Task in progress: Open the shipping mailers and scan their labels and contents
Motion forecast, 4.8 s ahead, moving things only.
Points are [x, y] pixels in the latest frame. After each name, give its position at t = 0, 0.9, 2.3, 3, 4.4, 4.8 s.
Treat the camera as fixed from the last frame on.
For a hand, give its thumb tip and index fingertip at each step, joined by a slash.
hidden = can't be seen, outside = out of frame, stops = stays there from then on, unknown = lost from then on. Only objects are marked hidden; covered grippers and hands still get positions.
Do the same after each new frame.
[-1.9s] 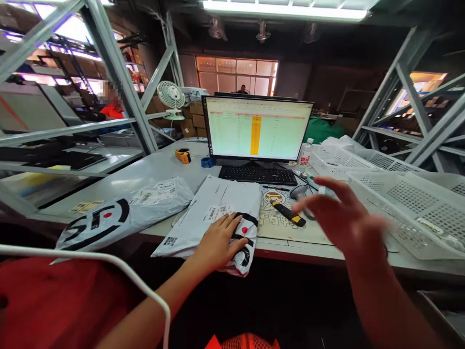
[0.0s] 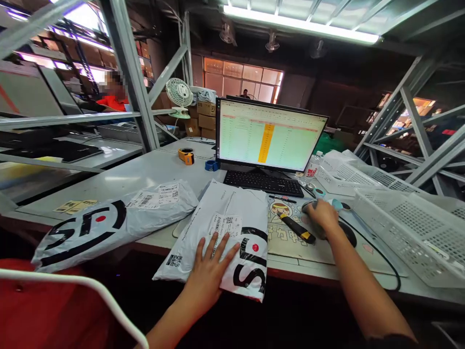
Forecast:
white SF shipping mailer, wide: [224, 238] [224, 233] [223, 219] [228, 221] [222, 221] [223, 223]
black and yellow utility knife: [296, 228] [296, 228] [260, 218] [292, 218] [307, 241] [307, 241]
left hand: [217, 279]/[239, 245] [213, 272]/[237, 242] [185, 211]/[187, 209] [228, 214]/[229, 211] [240, 227]/[230, 231] [234, 231]/[223, 222]
right hand: [306, 204]/[313, 201] [275, 190]/[279, 182] [263, 223]/[251, 214] [285, 219]/[280, 210] [234, 219]/[228, 206] [236, 208]/[232, 202]

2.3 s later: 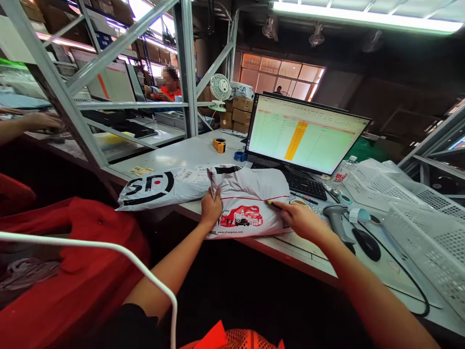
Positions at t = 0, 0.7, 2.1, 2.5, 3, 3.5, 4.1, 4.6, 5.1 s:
white SF shipping mailer, wide: [247, 203] [251, 206] [246, 205] [246, 206] [246, 208] [246, 207] [243, 211] [246, 216] [245, 210]
black and yellow utility knife: [282, 207] [312, 214] [326, 242] stops
left hand: [218, 188]/[219, 188] [252, 199]/[252, 197] [261, 212]/[251, 214] [255, 214]/[247, 205] [256, 215]/[251, 213] [259, 214]/[251, 215] [259, 212]/[249, 214] [254, 217]/[258, 207] [260, 210]/[259, 206]
right hand: [283, 212]/[273, 203] [305, 215]/[301, 206] [256, 205]/[252, 193] [259, 196]/[256, 190] [256, 215]/[251, 194] [255, 210]/[255, 198] [257, 199]/[258, 194] [261, 205]/[255, 196] [262, 201]/[257, 197]

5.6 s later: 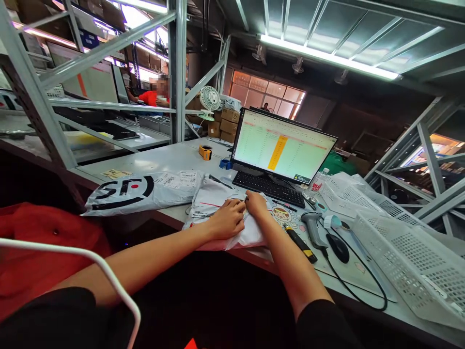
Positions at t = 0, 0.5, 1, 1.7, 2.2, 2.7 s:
white SF shipping mailer, wide: [225, 215] [233, 230] [226, 225] [232, 233] [227, 228] [230, 228]
translucent packet with pale yellow contents: hidden hidden [243, 219] [243, 219] [221, 215] hidden
left hand: [242, 220]/[240, 222] [251, 228]/[244, 233] [249, 255]/[243, 263] [203, 230]/[208, 202] [229, 202]/[220, 193] unknown
right hand: [245, 199]/[244, 199] [239, 203]/[236, 198] [255, 190]/[255, 191] [243, 207]/[243, 200] [230, 195]/[231, 196] [240, 191]/[237, 192]

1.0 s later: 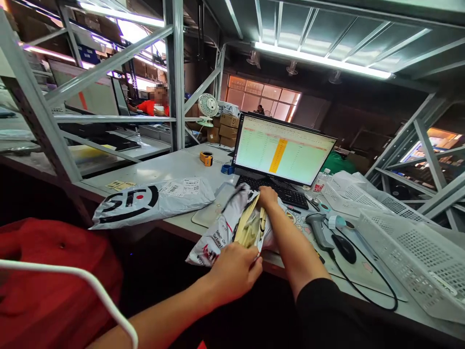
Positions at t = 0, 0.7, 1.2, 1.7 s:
white SF shipping mailer, wide: [232, 231] [239, 239] [233, 234] [236, 233]
translucent packet with pale yellow contents: [249, 225] [249, 225] [226, 221] hidden
left hand: [258, 261]/[252, 269] [210, 237]/[213, 209] [234, 208]/[224, 199] unknown
right hand: [258, 194]/[258, 195] [248, 212]/[247, 205] [234, 200]/[234, 201] [244, 196]/[241, 197]

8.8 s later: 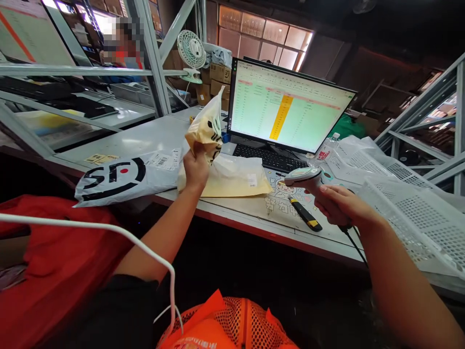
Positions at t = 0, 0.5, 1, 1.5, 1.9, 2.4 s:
gray handheld barcode scanner: [314, 186] [283, 181] [299, 185] [312, 193] [317, 197] [317, 197]
right hand: [316, 186]/[311, 195] [284, 181]/[288, 194] [294, 187]/[298, 191] [308, 195]/[319, 191] [283, 174]/[288, 169] [283, 169]/[284, 166]

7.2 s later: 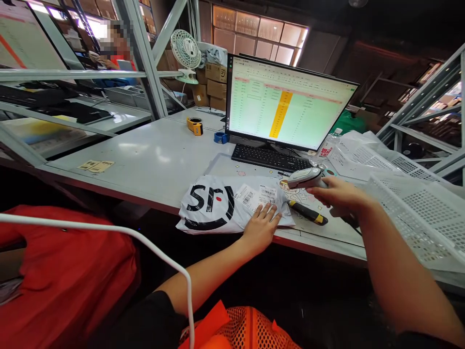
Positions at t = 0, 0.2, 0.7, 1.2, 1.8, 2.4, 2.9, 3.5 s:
white SF shipping mailer, narrow: [234, 205] [233, 204] [222, 201] [217, 198] [217, 197] [218, 196] [218, 196] [226, 168]
gray handheld barcode scanner: [314, 181] [289, 186] [313, 181] [322, 193] stops
black and yellow utility knife: [307, 212] [307, 212] [307, 212] [307, 212] [307, 212] [307, 212] [289, 187] [298, 174]
left hand: [275, 226]/[280, 215] [275, 227]/[280, 215] [264, 218]/[272, 207] [260, 213]/[266, 203] [260, 212]/[266, 203] [260, 213]/[266, 203] [227, 221]/[241, 200] [207, 169]/[204, 164]
right hand: [304, 190]/[312, 197] [286, 201]/[293, 202] [306, 188]/[312, 186] [291, 185]/[295, 176] [284, 171]/[291, 164] [280, 166]/[288, 161] [291, 192]/[287, 182] [299, 172]/[297, 166]

